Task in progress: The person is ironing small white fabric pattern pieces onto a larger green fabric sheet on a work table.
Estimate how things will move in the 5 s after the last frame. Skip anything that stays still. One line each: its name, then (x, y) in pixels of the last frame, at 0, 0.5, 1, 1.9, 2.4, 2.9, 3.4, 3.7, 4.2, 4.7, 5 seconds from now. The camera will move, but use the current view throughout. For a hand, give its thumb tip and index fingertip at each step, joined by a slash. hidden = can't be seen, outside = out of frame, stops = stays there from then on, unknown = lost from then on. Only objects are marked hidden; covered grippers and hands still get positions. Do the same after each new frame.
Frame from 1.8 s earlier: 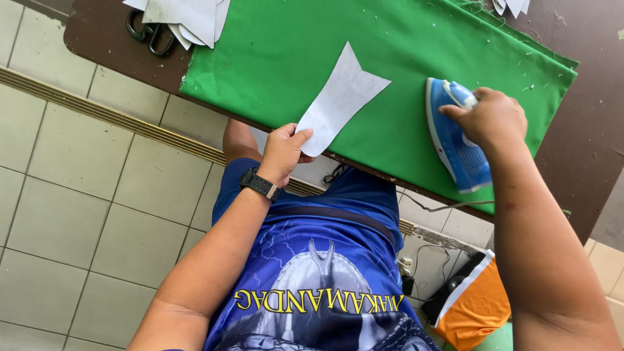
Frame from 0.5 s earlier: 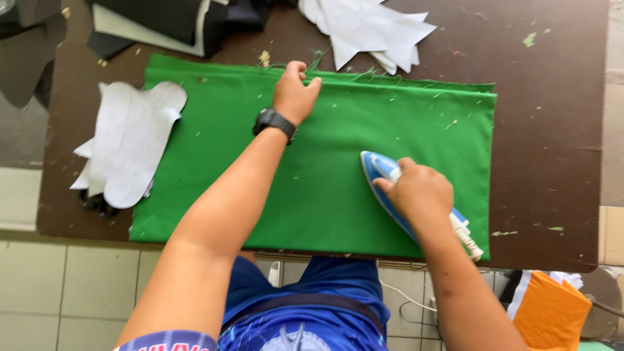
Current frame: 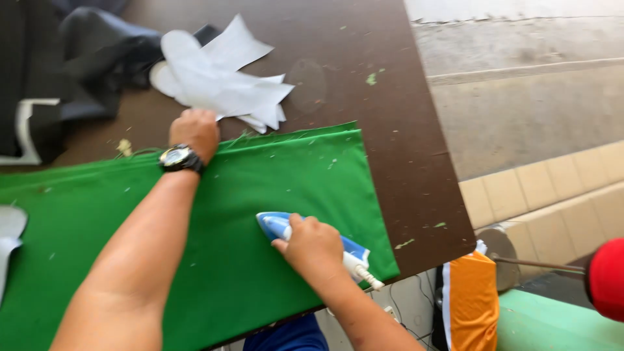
blue and white iron: (312, 244) (313, 246) (309, 257) (311, 258) (272, 311) (217, 327) (158, 332) (141, 334) (176, 344) (149, 345) (187, 346)
white fishtail fabric piece with black backing: hidden (187, 195) (148, 306) (170, 318) (182, 306) (154, 308) stops
left hand: (213, 123)/(208, 124) (149, 253)/(156, 244) outside (128, 331)/(104, 312) (131, 323)/(97, 321) (103, 331)/(92, 326) (72, 349)/(76, 344) (68, 349)/(69, 350) outside outside outside
right hand: (277, 244)/(296, 226) (280, 245)/(302, 230) (275, 242)/(299, 216) (277, 243)/(301, 215) (237, 321)/(248, 283) (185, 349)/(194, 316) outside/(137, 325) outside/(111, 327) outside/(157, 337) outside/(123, 342) outside/(173, 341)

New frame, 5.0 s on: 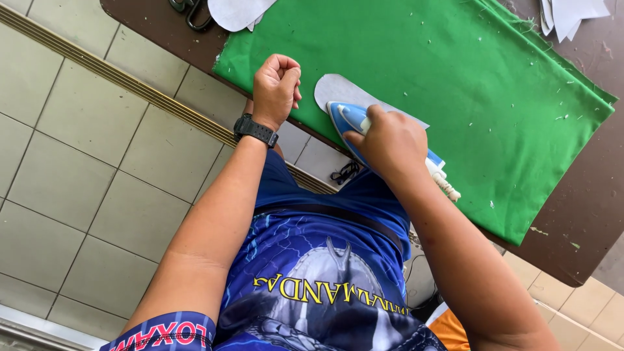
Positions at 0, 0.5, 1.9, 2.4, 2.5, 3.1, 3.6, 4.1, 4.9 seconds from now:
blue and white iron: (382, 139) (372, 109) (424, 146) (435, 142) (433, 149) (430, 160) (414, 153) (389, 123) (359, 101)
white fishtail fabric piece with black backing: (356, 99) (356, 99) (393, 122) (389, 128) (389, 127) (387, 129) (386, 118) (364, 99) hidden
left hand: (297, 70)/(297, 72) (299, 69)/(300, 67) (375, 136)/(365, 94) (347, 112)/(322, 70) (345, 109)/(322, 71) (333, 90)/(316, 68) (327, 85)/(325, 88) (322, 93)/(320, 99) (288, 77)/(295, 90)
right hand: (349, 135)/(374, 128) (336, 92)/(365, 82) (396, 128)/(426, 123) (407, 124)/(437, 119) (405, 132)/(432, 119) (400, 149)/(428, 130) (378, 146)/(403, 140) (351, 117)/(378, 107) (321, 94)/(346, 83)

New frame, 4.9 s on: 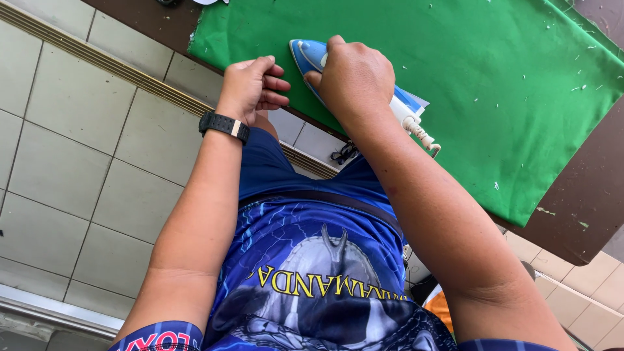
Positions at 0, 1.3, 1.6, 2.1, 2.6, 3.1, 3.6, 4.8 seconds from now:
blue and white iron: (351, 83) (417, 153) (421, 160) (443, 140) (465, 119) (407, 123) (385, 83) (412, 119)
white fishtail fabric piece with black backing: hidden (366, 97) (367, 99) (362, 100) (367, 99) (346, 85) (349, 98) (349, 93)
left hand: (272, 58)/(281, 73) (354, 131)/(361, 92) (365, 131)/(362, 89) (351, 99)/(327, 51) (341, 85)/(321, 44) (321, 73)/(312, 45) (315, 75)/(311, 44) (331, 59)/(306, 47)
right hand: (309, 77)/(337, 63) (385, 143)/(415, 137) (393, 148)/(422, 138) (417, 119)/(451, 110) (449, 87)/(490, 70) (376, 115)/(404, 99) (347, 73)/(377, 51) (375, 108)/(402, 92)

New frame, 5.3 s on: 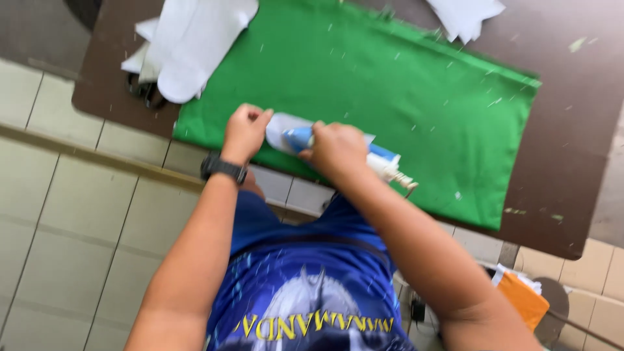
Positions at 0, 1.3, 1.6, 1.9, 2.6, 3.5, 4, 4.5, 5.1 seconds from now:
blue and white iron: (336, 149) (419, 182) (432, 178) (433, 178) (436, 180) (442, 168) (443, 168) (445, 171) (443, 178)
white fishtail fabric piece with black backing: (297, 134) (320, 145) (324, 149) (335, 155) (211, 65) (199, 73) stops
stack of white fabric pieces: (464, 16) (464, 16) (464, 16) (464, 16) (464, 16) (464, 16) (479, 13) (497, 11) (282, 98)
white fishtail fabric piece: hidden hidden hidden hidden hidden outside (479, 7) (494, 16) (287, 102)
left hand: (271, 111)/(263, 116) (295, 138)/(282, 118) (307, 147)/(300, 136) (335, 149)/(333, 146) (209, 34)/(199, 19) unknown
right hand: (304, 157)/(320, 138) (395, 166)/(414, 156) (414, 156)/(435, 145) (416, 155)/(437, 143) (414, 154)/(436, 157) (408, 165)/(434, 149) (408, 164)/(434, 149) (412, 164)/(435, 150) (421, 159)/(439, 151)

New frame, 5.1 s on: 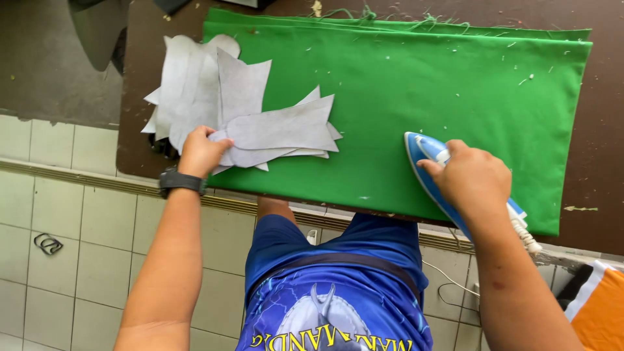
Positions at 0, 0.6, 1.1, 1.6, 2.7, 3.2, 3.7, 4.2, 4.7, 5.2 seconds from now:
blue and white iron: (456, 183) (450, 191) (472, 194) (405, 201) (415, 144) (398, 188) (403, 180) (410, 161) (412, 149) (433, 130)
white fishtail fabric piece: (283, 127) (288, 127) (366, 157) (390, 157) (379, 170) (385, 157) (380, 164) (378, 169) (379, 169) (384, 166)
left hand: (232, 144)/(216, 137) (248, 129)/(245, 128) (335, 177)/(336, 172) (361, 197)/(361, 200) (358, 194)/(361, 201) (360, 196)/(361, 202) (358, 197)/(361, 202) (358, 196)/(361, 202) (359, 185)/(362, 194) (392, 135)/(374, 140)
right hand: (425, 165)/(450, 151) (422, 164)/(451, 162) (450, 167)/(486, 160) (373, 195)/(392, 180) (384, 125)/(415, 116) (367, 184)/(387, 167) (372, 171)/(394, 152) (379, 147)/(405, 135) (383, 130)/(415, 121) (401, 104)/(438, 102)

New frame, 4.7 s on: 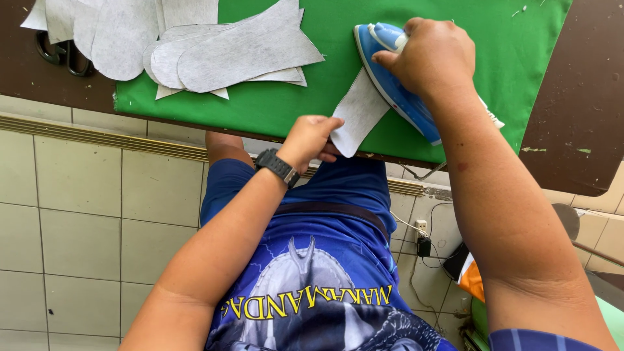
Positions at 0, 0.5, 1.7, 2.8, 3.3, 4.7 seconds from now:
blue and white iron: (405, 80) (424, 61) (498, 128) (389, 87) (395, 68) (395, 109)
white fishtail fabric piece: (366, 102) (369, 100) (346, 76) (338, 106) (341, 98) (341, 98)
left hand: (342, 121)/(344, 131) (381, 64)/(362, 67) (308, 106)/(312, 107) (312, 123)/(314, 135) (313, 124)/(317, 131) (317, 126)/(317, 132)
right hand: (375, 55)/(410, 46) (395, 25)/(435, 27) (482, 95)/(522, 82) (354, 70)/(383, 47) (364, 45)/(400, 34) (362, 91)/(392, 77)

